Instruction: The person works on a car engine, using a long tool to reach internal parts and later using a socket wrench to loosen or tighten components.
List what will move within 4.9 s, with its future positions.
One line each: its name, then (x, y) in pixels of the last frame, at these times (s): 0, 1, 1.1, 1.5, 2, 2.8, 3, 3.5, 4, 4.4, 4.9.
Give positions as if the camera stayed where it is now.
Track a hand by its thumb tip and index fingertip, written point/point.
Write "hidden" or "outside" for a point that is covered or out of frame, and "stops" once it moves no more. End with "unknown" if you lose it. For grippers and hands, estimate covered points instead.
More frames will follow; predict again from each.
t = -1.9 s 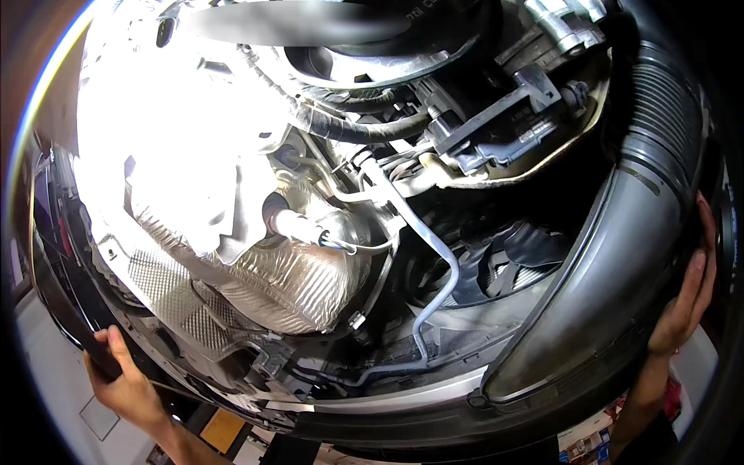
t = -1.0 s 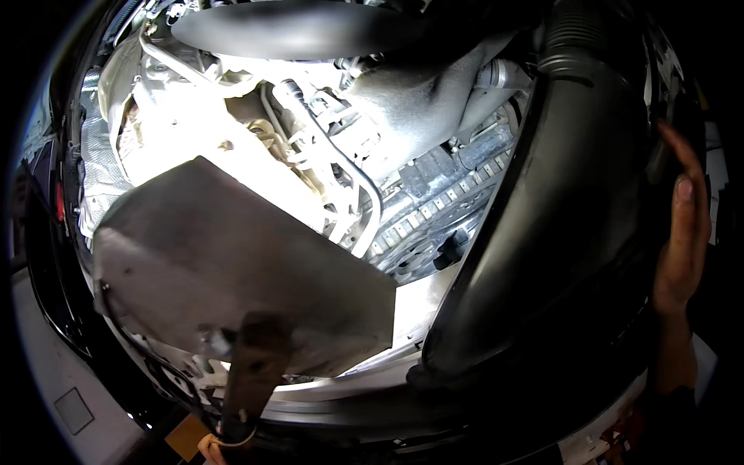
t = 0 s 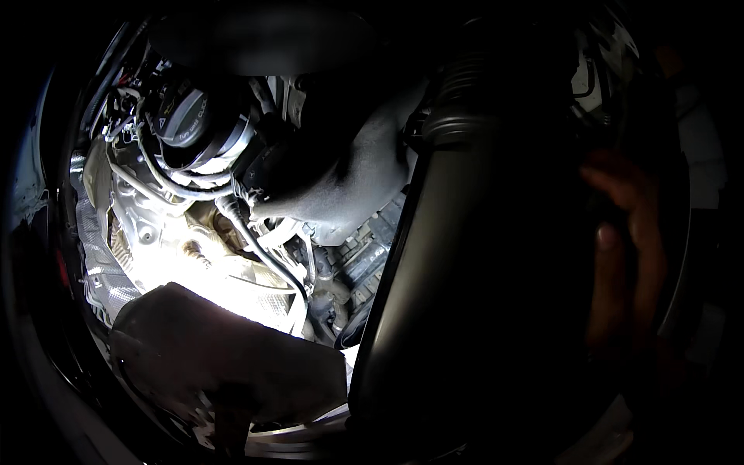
work lamp with metal shade and long handle: (227, 360) (215, 366) (211, 365) (220, 362) (212, 366) (144, 177) (147, 185) (147, 200) (158, 220) (170, 227) (179, 257)
left hand: outside outside outside outside outside (163, 386)/(145, 389) (171, 390)/(153, 394) (179, 405)/(162, 406) (193, 427)/(178, 427) (205, 434)/(195, 437) (204, 443)/(199, 444)
right hand: (611, 227)/(587, 164) (606, 207)/(577, 151) (603, 207)/(577, 152) (601, 207)/(579, 154) (576, 215)/(553, 177) (595, 238)/(570, 200) (587, 243)/(562, 205) (593, 257)/(569, 202) (590, 270)/(565, 204) (598, 236)/(578, 179) (595, 219)/(584, 169)

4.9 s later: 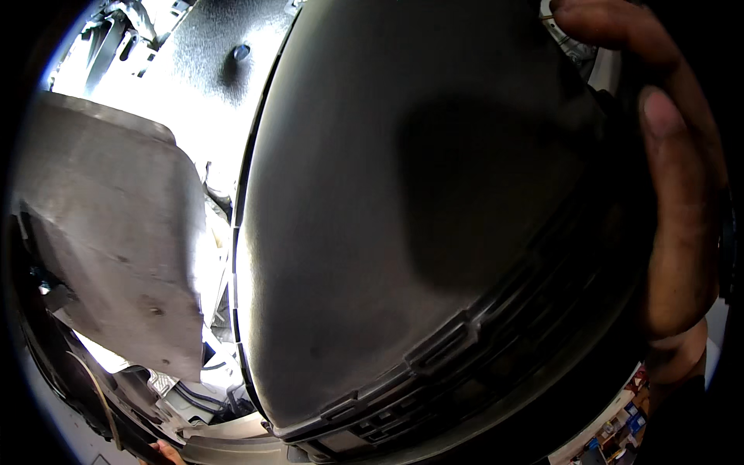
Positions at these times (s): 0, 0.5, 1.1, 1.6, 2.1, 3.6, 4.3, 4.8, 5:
work lamp with metal shade and long handle: (110, 232) (96, 237) hidden hidden hidden hidden (32, 174) stops
left hand: (158, 441)/(155, 442) (168, 443)/(161, 439) (50, 370)/(47, 368) (51, 314)/(43, 307) (37, 290)/(28, 282) (46, 232)/(37, 243) outside outside outside
right hand: (627, 96)/(591, 31) (607, 113)/(578, 39) (567, 34)/(578, 20) (619, 84)/(611, 67) (641, 101)/(624, 95) (556, 27)/(565, 46) outside/(444, 7) (474, 110)/(450, 66) (265, 463)/(237, 438)

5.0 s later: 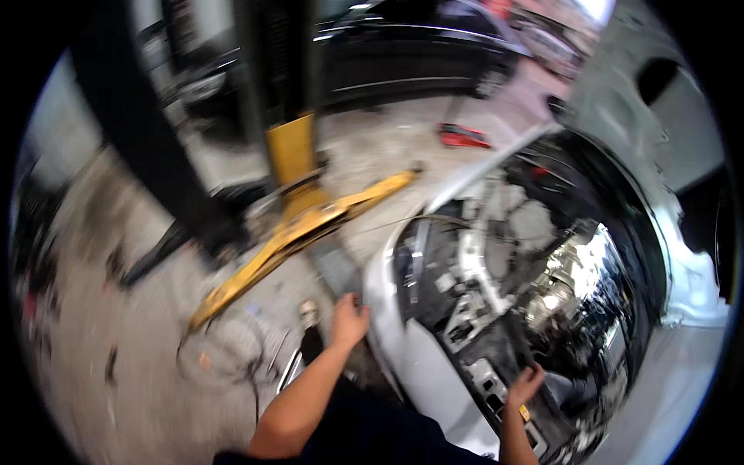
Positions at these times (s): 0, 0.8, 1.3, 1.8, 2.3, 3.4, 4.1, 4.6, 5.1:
long flexible pickup tool with black handle: (564, 170) (564, 170) (564, 170) (551, 172) (526, 147) (537, 229) (600, 324) (603, 332) (612, 322)
left hand: (366, 308)/(356, 301) (448, 157)/(448, 154) (505, 155)/(507, 149) (519, 168)/(517, 169) (493, 152)/(492, 155) (586, 203)/(584, 219) (591, 297)/(586, 303) (576, 238)/(572, 234) (595, 277)/(604, 272)
right hand: (529, 370)/(535, 365) (463, 301)/(469, 301) (457, 311)/(462, 316) (431, 278)/(439, 287) (419, 301)/(423, 311) (470, 257)/(483, 271) (542, 389)/(522, 395) (557, 387)/(533, 389) (574, 378)/(550, 382)

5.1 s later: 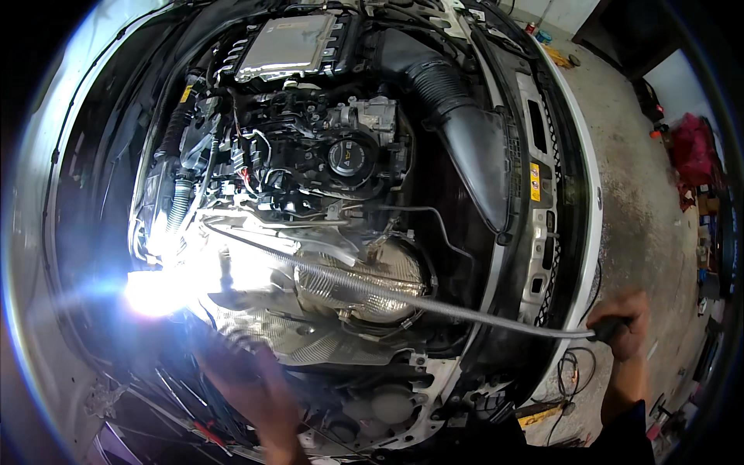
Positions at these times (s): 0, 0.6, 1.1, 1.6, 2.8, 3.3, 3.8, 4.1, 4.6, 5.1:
long flexible pickup tool with black handle: (418, 302) (427, 252) (385, 228) (382, 222) (417, 132) outside outside outside (605, 346) (510, 330)
left hand: (254, 344)/(207, 321) (214, 207)/(225, 192) (237, 206)/(235, 193) (238, 209)/(235, 195) (133, 248)/(133, 248) outside outside outside outside/(298, 458) (203, 405)/(201, 398)
right hand: (619, 329)/(590, 318) (631, 295)/(593, 277) (541, 255)/(532, 248) (554, 238)/(535, 236) unknown

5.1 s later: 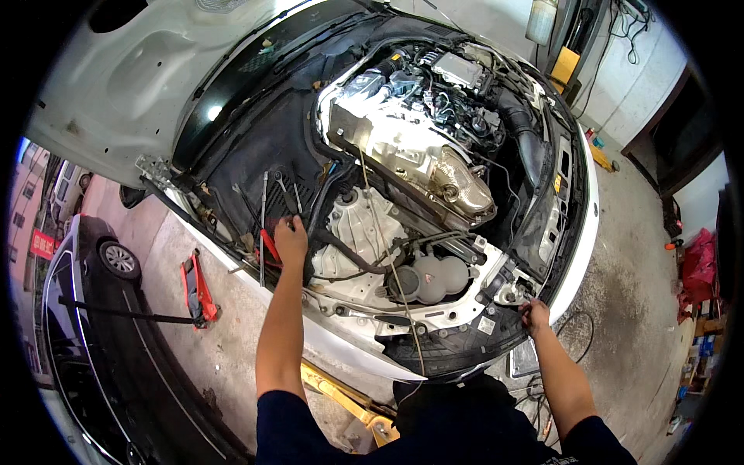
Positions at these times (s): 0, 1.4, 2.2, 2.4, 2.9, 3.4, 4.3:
long flexible pickup tool with black handle: (537, 273) (570, 228) stops
socket driver with black handle: (295, 205) (606, 355) (606, 256) (596, 211) (556, 143) (486, 117) (470, 113)
small metal socket: hidden hidden (579, 284) (576, 239) (534, 150) (472, 124) (455, 125)
left hand: (298, 216)/(292, 217) (587, 374)/(580, 372) (578, 279)/(579, 285) (576, 234)/(580, 240) (524, 152)/(526, 159) (456, 134)/(461, 128) (462, 124)/(452, 128)
right hand: (534, 297)/(529, 300) (620, 343)/(617, 330) (624, 243)/(621, 228) (608, 195)/(602, 183) (566, 127)/(565, 122) (501, 108)/(496, 103) (479, 106)/(473, 107)

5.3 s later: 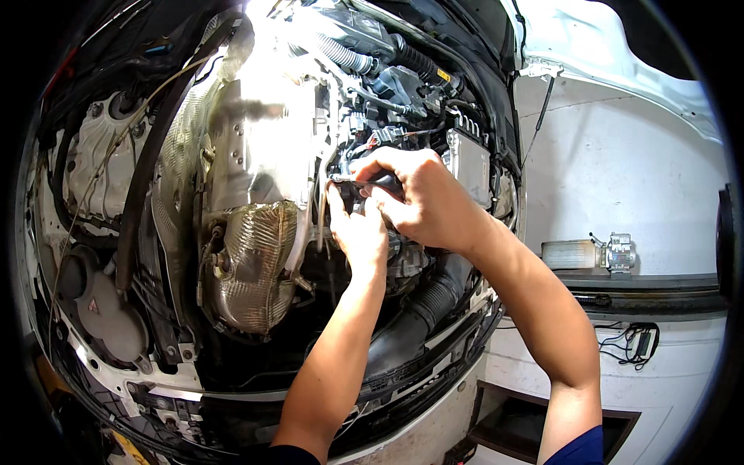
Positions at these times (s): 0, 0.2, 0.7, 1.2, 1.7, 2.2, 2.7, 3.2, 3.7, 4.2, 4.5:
socket driver with black handle: (370, 180) (367, 171) (351, 160) (359, 155) (365, 154) (367, 149) (359, 146) (351, 133) (352, 144) (335, 139) (336, 138)
left hand: (363, 201)/(335, 182) (372, 193)/(332, 178) (381, 190)/(340, 176) (384, 199)/(333, 180) (391, 200)/(341, 181) (389, 199)/(341, 180) (387, 202)/(344, 181) (315, 351)/(301, 321) (87, 358)/(69, 355) (88, 338)/(77, 342) (86, 337)/(75, 343)
right hand: (382, 193)/(370, 179) (373, 181)/(365, 168) (353, 169)/(349, 157) (358, 163)/(354, 157) (355, 158)/(351, 155) (357, 147)/(351, 148) (350, 144)/(348, 146) (348, 144)/(350, 125) (344, 143)/(359, 136) (323, 134)/(341, 127) (334, 140)/(357, 131)

